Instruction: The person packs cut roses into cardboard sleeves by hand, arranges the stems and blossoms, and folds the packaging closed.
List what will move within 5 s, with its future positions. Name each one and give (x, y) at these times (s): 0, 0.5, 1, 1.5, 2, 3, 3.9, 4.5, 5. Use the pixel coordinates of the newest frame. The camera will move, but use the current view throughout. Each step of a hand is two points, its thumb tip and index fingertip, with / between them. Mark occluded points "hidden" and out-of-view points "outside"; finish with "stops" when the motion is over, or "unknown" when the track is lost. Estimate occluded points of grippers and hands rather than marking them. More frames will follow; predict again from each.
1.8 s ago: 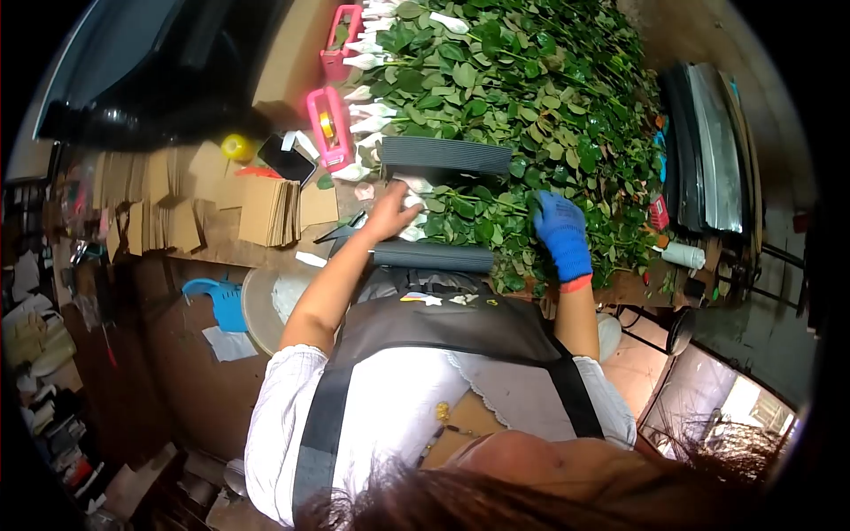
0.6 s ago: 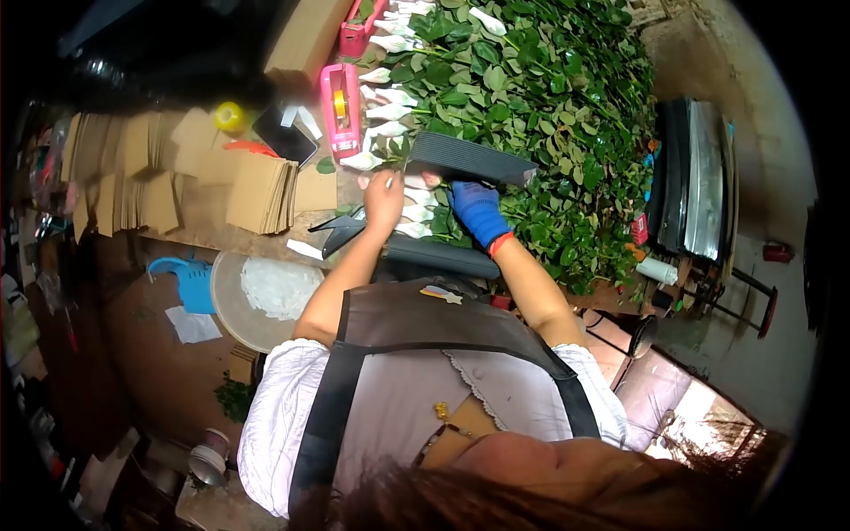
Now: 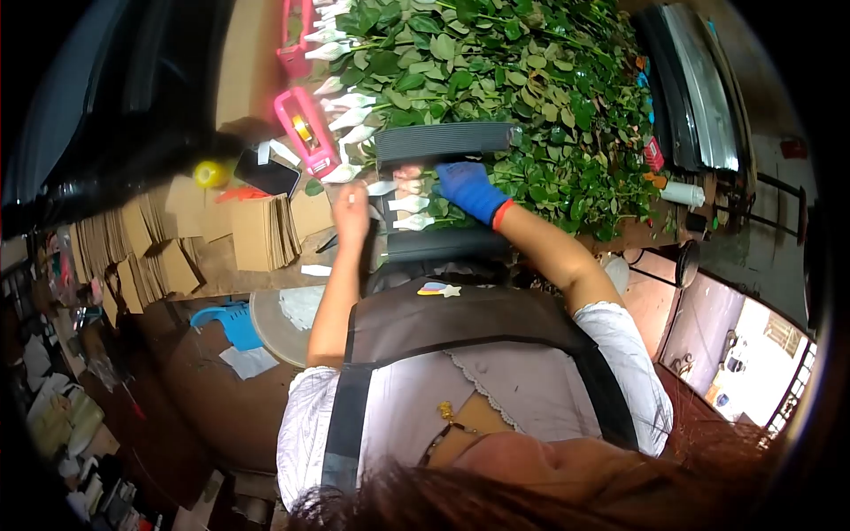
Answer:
white foam bud net: (413, 222) (413, 222) (413, 221) (317, 299) hidden hidden hidden hidden hidden
left hand: (361, 185)/(363, 192) (375, 201)/(374, 212) (403, 224)/(390, 226) (325, 292)/(317, 290) (413, 227)/(389, 181) (412, 211)/(394, 182) (415, 184)/(394, 176) (411, 188)/(394, 179) (408, 187)/(385, 176)
right hand: (433, 192)/(443, 174) (435, 200)/(442, 175) (441, 216)/(444, 214) (435, 217)/(434, 217) (438, 216)/(437, 212) (426, 194)/(427, 190) (433, 193)/(425, 177) (422, 187)/(414, 172) (420, 190)/(415, 178)

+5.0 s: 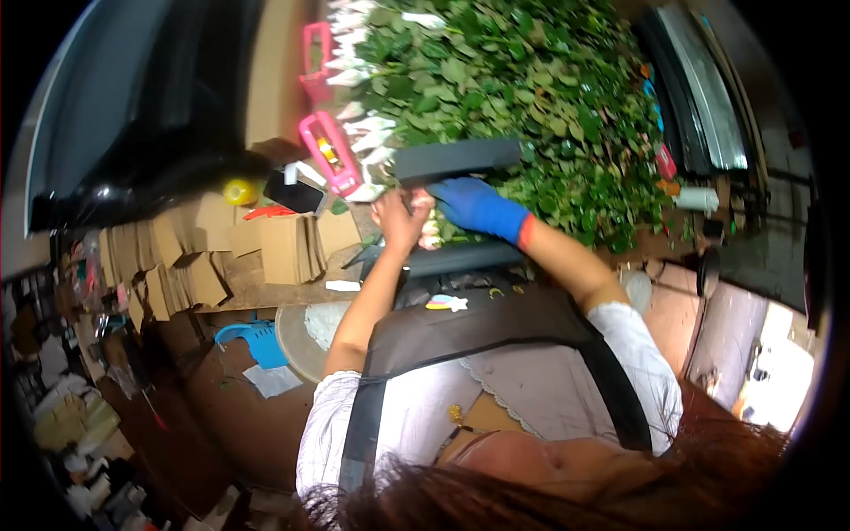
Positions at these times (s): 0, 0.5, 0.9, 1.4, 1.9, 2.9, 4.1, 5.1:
dark gray corrugated sheet: hidden (95, 133) (361, 126) (455, 131) (455, 135) (453, 123) (451, 132) (447, 121)
small brown cardboard piece: (280, 250) (280, 250) (280, 250) (280, 250) (280, 250) (282, 258) (433, 216) (438, 216)
bunch of pink roses: (505, 207) (505, 208) (549, 226) (549, 226) (549, 226) (549, 226) (549, 226) hidden
left hand: (428, 205)/(406, 195) (151, 96)/(95, 118) (418, 231)/(431, 214) (417, 220)/(410, 234) (440, 221)/(447, 197) (445, 221)/(449, 190) (413, 223)/(416, 208) (436, 226)/(441, 218)
right hand: (439, 207)/(434, 196) (458, 232)/(447, 210) (489, 191)/(442, 173) (508, 214)/(515, 206) (463, 239)/(451, 232) (289, 243)/(269, 241) (446, 216)/(459, 221) (527, 100)/(553, 59)

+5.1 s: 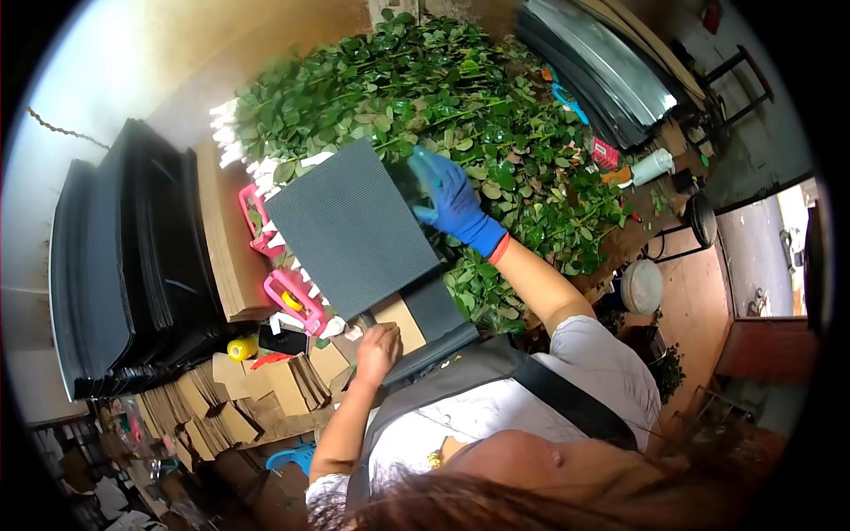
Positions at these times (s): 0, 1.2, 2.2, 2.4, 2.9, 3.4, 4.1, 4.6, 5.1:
dark gray corrugated sheet: (368, 246) (380, 273) stops
small brown cardboard piece: (398, 325) (391, 315) (407, 346) (405, 346) (400, 334) stops
long-stemmed leafy rose: hidden (368, 130) (379, 186) (425, 185) (495, 292) (493, 305) hidden hidden hidden
long-stemmed leafy rose: hidden hidden hidden hidden hidden (416, 151) (448, 257) (500, 287) (490, 294)
left hand: (396, 337)/(397, 329) (395, 337)/(396, 328) (396, 339)/(397, 331) (402, 343)/(397, 333) (406, 349)/(400, 334) stops
right hand: (415, 202)/(410, 158) (387, 115)/(387, 110) (404, 135)/(386, 134) (464, 164)/(439, 160) (531, 268)/(518, 265) (450, 127)/(440, 122) (556, 217)/(540, 207) (576, 252)/(566, 246) (441, 208)/(426, 196)

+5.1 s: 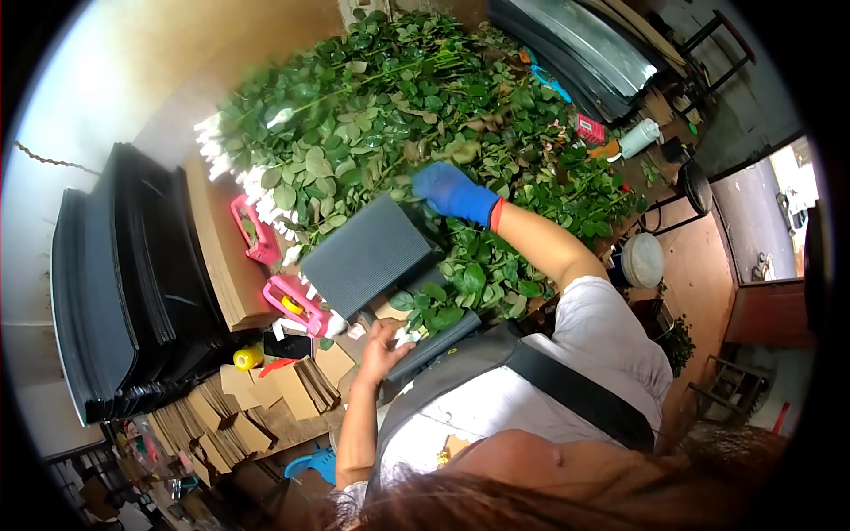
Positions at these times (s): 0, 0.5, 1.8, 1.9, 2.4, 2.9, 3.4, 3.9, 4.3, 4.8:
long-stemmed leafy rose: (414, 189) (376, 142) (474, 274) (475, 274) hidden hidden hidden hidden hidden hidden
long-stemmed leafy rose: hidden hidden hidden (424, 191) (423, 143) (373, 94) (437, 172) (445, 264) (462, 275) (472, 269)
left hand: (413, 346)/(406, 323) (412, 344)/(404, 323) (404, 330)/(389, 311) (404, 330)/(389, 311) (403, 329)/(390, 312) (404, 330)/(391, 312) (403, 330)/(390, 314) (397, 317)/(391, 315) (395, 316)/(377, 307) (398, 318)/(386, 313)
right hand: (430, 198)/(414, 187) (403, 133)/(391, 122) (505, 217)/(493, 210) (455, 194)/(443, 184) (478, 134)/(464, 125) (400, 79)/(389, 72) (448, 149)/(440, 149) (496, 236)/(478, 229) (502, 247)/(490, 239) (454, 186)/(446, 179)

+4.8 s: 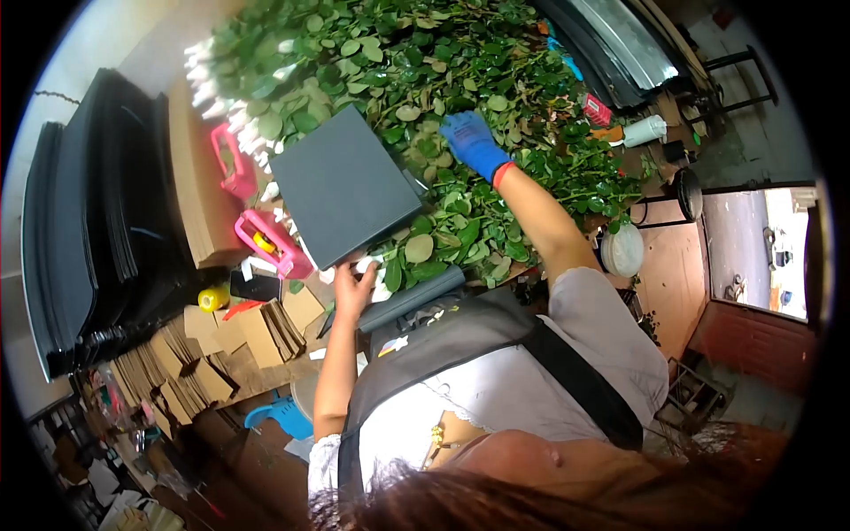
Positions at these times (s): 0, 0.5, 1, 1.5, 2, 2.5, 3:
long-stemmed leafy rose: (428, 149) (444, 130) (461, 70) (428, 235) (431, 216) (437, 213) (438, 218)
white foam bud net: hidden hidden (303, 72) (366, 267) (356, 264) (320, 277) hidden
left hand: (376, 266)/(363, 259) (376, 265)/(363, 258) (376, 264)/(361, 258) (380, 267)/(360, 256) (363, 261)/(353, 257) (314, 285)/(320, 290) (328, 261)/(339, 266)
right hand: (452, 137)/(445, 128) (522, 97)/(515, 84) (581, 149)/(577, 135) (403, 276)/(386, 255) (375, 239)/(383, 225) (382, 243)/(394, 232) (383, 244)/(390, 232)

